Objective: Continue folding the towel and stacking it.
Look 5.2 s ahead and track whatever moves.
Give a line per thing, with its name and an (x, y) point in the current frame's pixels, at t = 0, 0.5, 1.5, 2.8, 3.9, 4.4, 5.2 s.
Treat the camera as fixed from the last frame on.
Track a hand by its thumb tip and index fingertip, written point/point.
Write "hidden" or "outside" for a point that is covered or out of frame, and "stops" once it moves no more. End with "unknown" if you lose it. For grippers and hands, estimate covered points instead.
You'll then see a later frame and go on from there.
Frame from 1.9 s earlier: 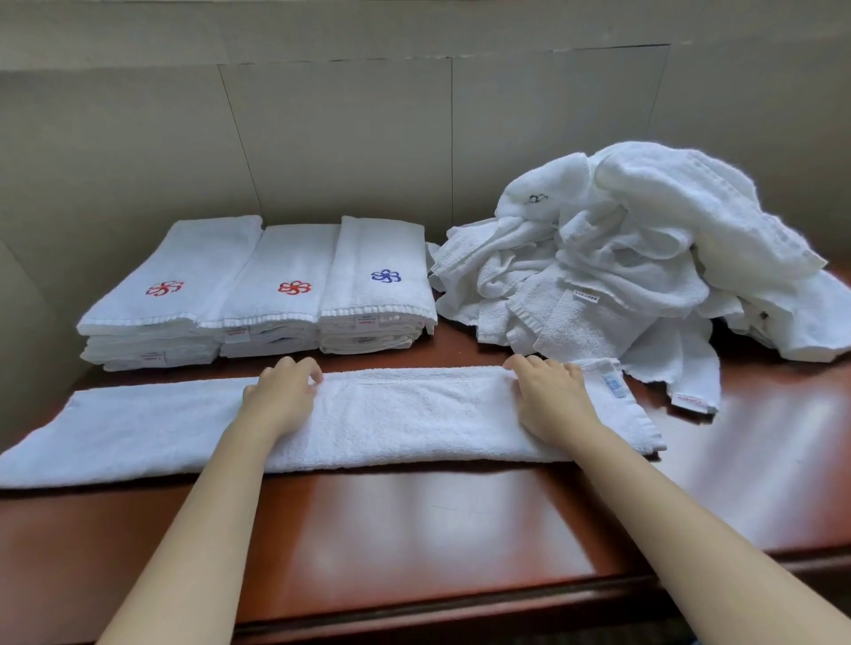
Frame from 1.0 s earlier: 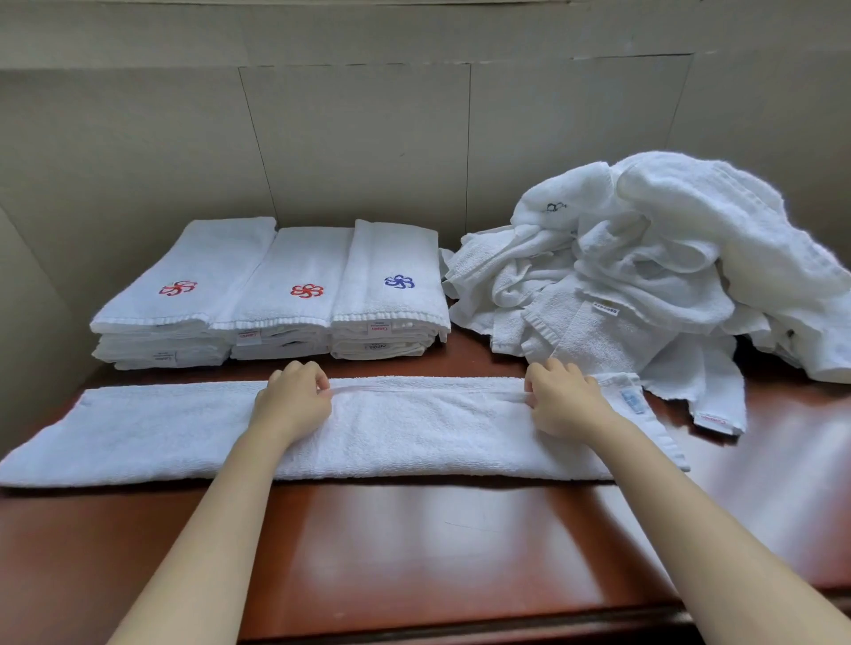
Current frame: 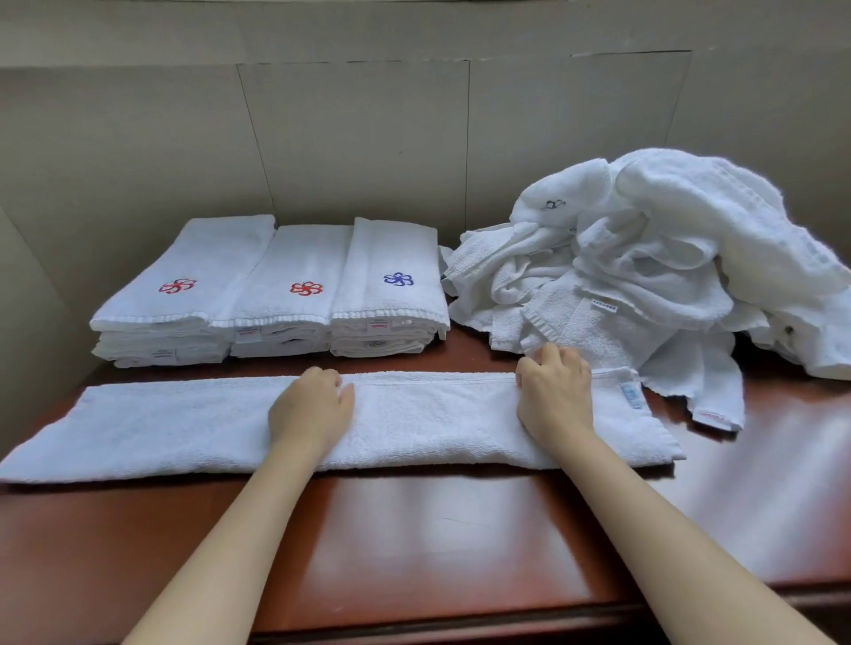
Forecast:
white towel with red flower logo: (379, 422) (365, 423) (354, 420) (463, 410) (436, 425) (436, 425) (433, 432)
left hand: (348, 377)/(338, 380) (261, 402)/(238, 385) (130, 408)/(100, 425) (347, 375)/(313, 368) (332, 403)/(294, 382) (336, 407)/(275, 383) (427, 428)/(415, 383)
right hand: (534, 384)/(522, 375) (424, 405)/(434, 375) (351, 459)/(342, 418) (557, 359)/(551, 358) (555, 419)/(569, 419) (580, 432)/(593, 419) (489, 415)/(502, 379)

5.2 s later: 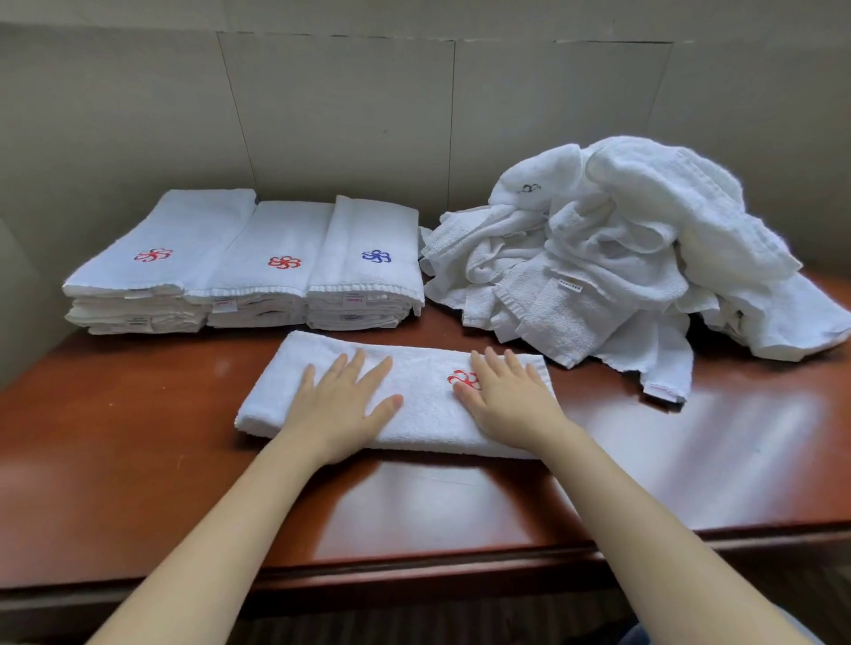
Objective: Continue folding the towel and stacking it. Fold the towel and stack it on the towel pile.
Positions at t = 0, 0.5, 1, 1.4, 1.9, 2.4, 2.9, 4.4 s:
white towel with red flower logo: (403, 399) (395, 398) (389, 443) (385, 466) (386, 444) (330, 347) (251, 156) (277, 236)
left hand: (396, 394)/(388, 353) (288, 362)/(257, 362) (259, 358)/(240, 359) (306, 388)/(287, 373) (338, 346)/(322, 279) (220, 198)/(159, 141) outside (262, 269)/(235, 244)
right hand: (456, 384)/(472, 352) (467, 360)/(474, 349) (438, 405)/(467, 418) (413, 436)/(434, 442) (411, 338)/(395, 335) (353, 219)/(363, 202) (270, 45)/(273, 37) (292, 268)/(304, 270)

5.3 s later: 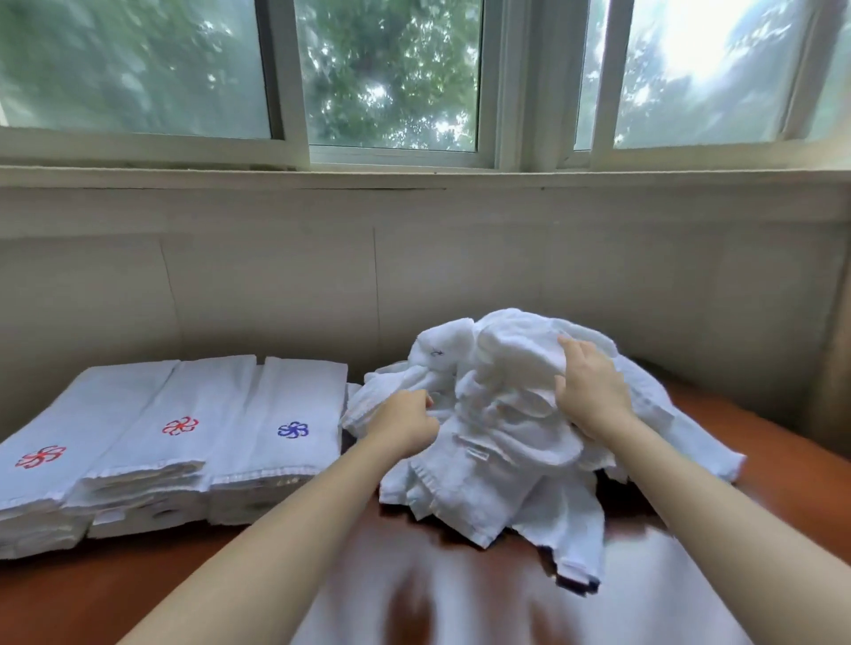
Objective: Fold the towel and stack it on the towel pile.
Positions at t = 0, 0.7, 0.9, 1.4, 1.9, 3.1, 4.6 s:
white towel with purple flower logo: (558, 356) (567, 384) (558, 466) (339, 577) outside outside (130, 489)
left hand: (431, 414)/(430, 408) (524, 427)/(510, 434) (502, 495)/(486, 503) (236, 567)/(225, 565) (289, 598)/(271, 623) (105, 578)/(147, 534) outside
right hand: (563, 374)/(564, 336) (569, 473)/(581, 473) (559, 545)/(568, 551) (442, 525)/(458, 477) outside outside (392, 317)/(385, 327)

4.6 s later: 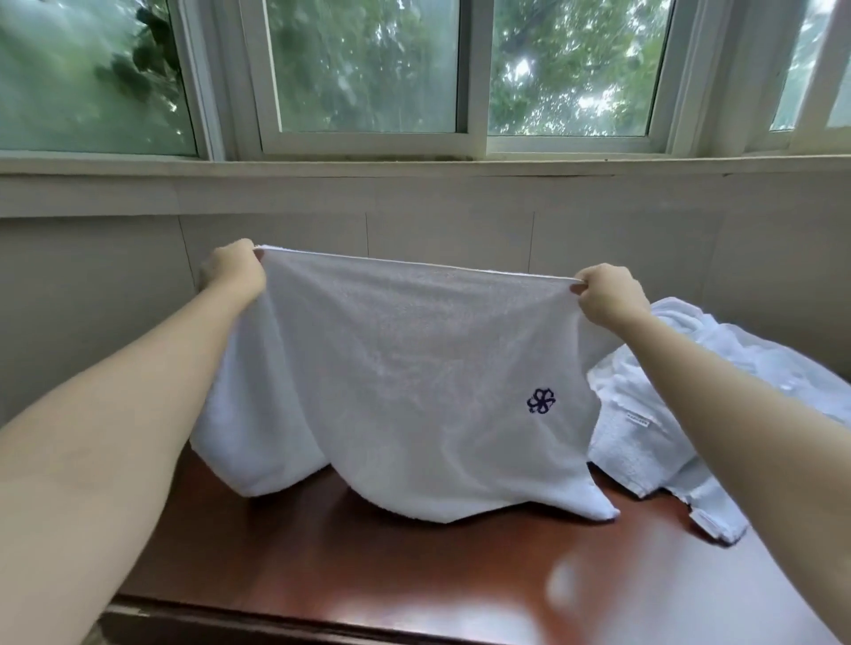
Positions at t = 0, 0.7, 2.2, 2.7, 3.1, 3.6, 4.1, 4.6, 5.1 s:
white towel with purple flower logo: (412, 379) (441, 440) (415, 554) (410, 538) (408, 540) (424, 545) (419, 556) (415, 563) (410, 571)
left hand: (244, 257)/(245, 262) (268, 429)/(242, 445) (391, 456)/(400, 448) (358, 430)/(361, 418) (351, 437)/(357, 431) (309, 453)/(316, 443) (268, 493)/(264, 475) (233, 500)/(243, 473) (261, 482)/(269, 477)
right hand: (586, 287)/(577, 296) (624, 436)/(632, 446) (603, 482)/(583, 468) (531, 443)/(537, 449) (533, 454)/(524, 446) (571, 447)/(568, 442) (567, 476)/(567, 476) (559, 503)/(576, 512) (574, 545)/(559, 532)

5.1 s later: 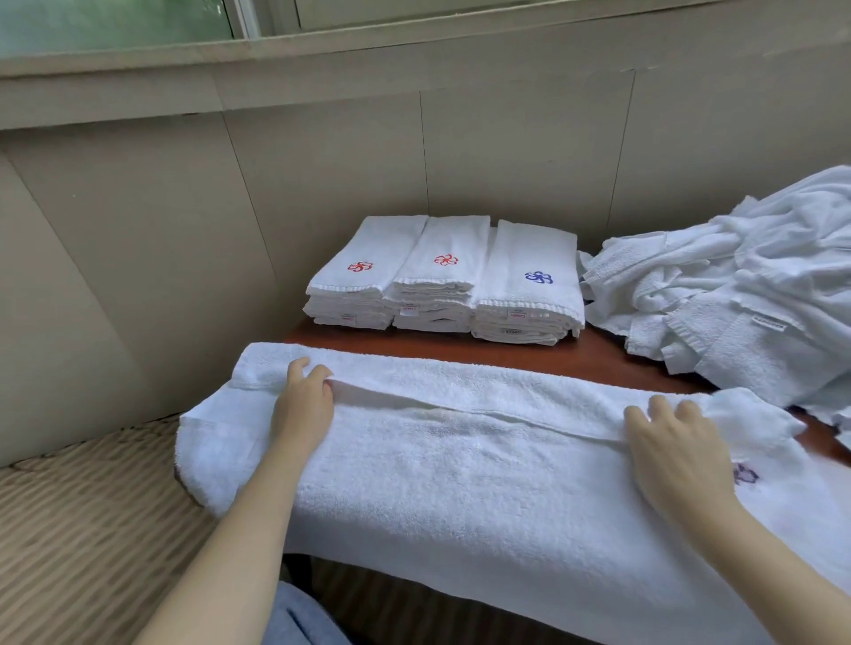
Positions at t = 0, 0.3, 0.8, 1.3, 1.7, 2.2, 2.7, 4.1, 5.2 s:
white towel with purple flower logo: (472, 472) (467, 477) (460, 475) (446, 477) (447, 478) (465, 472) (507, 482) (492, 488) (494, 487)
left hand: (318, 379)/(326, 375) (296, 394)/(314, 385) (283, 397)/(283, 376) (253, 397)/(246, 384) (279, 389)/(256, 383) (573, 395)/(574, 380) (747, 401)/(743, 419) (659, 440)/(641, 407) (648, 434)/(632, 392)
right hand: (671, 461)/(652, 445) (634, 451)/(639, 446) (550, 448)/(539, 441) (526, 470)/(527, 467) (580, 464)/(567, 448) (789, 457)/(766, 415) (780, 428)/(752, 421) (811, 435)/(835, 453) (833, 442)/outside

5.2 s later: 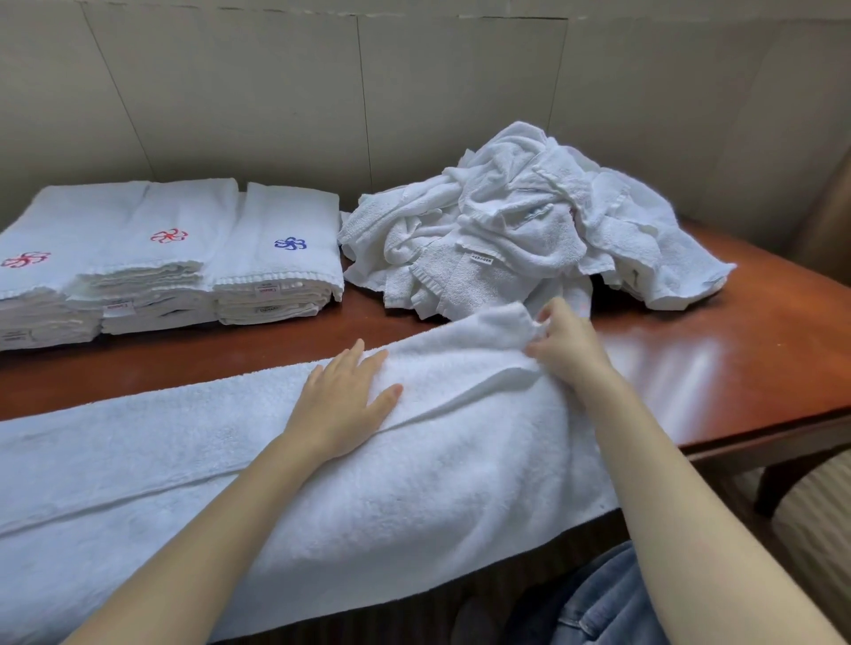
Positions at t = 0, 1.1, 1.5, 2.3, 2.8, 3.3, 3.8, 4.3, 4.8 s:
white towel with purple flower logo: (253, 492) (259, 485) (269, 483) (167, 502) (199, 500) (249, 489) (254, 454) (248, 456) (229, 468)
left hand: (396, 382)/(384, 345) (354, 376)/(331, 346) (296, 392)/(267, 356) outside outside outside/(12, 414) (97, 366)/(84, 354) (181, 437)/(189, 429) (136, 620)/(159, 539)
right hand: (526, 347)/(538, 326) (530, 343)/(537, 311) (382, 367)/(391, 336) (96, 454)/(113, 407) (290, 372)/(286, 349) (359, 348)/(376, 344) (352, 320)/(368, 320) (323, 399)/(322, 378) (286, 619)/(238, 543)

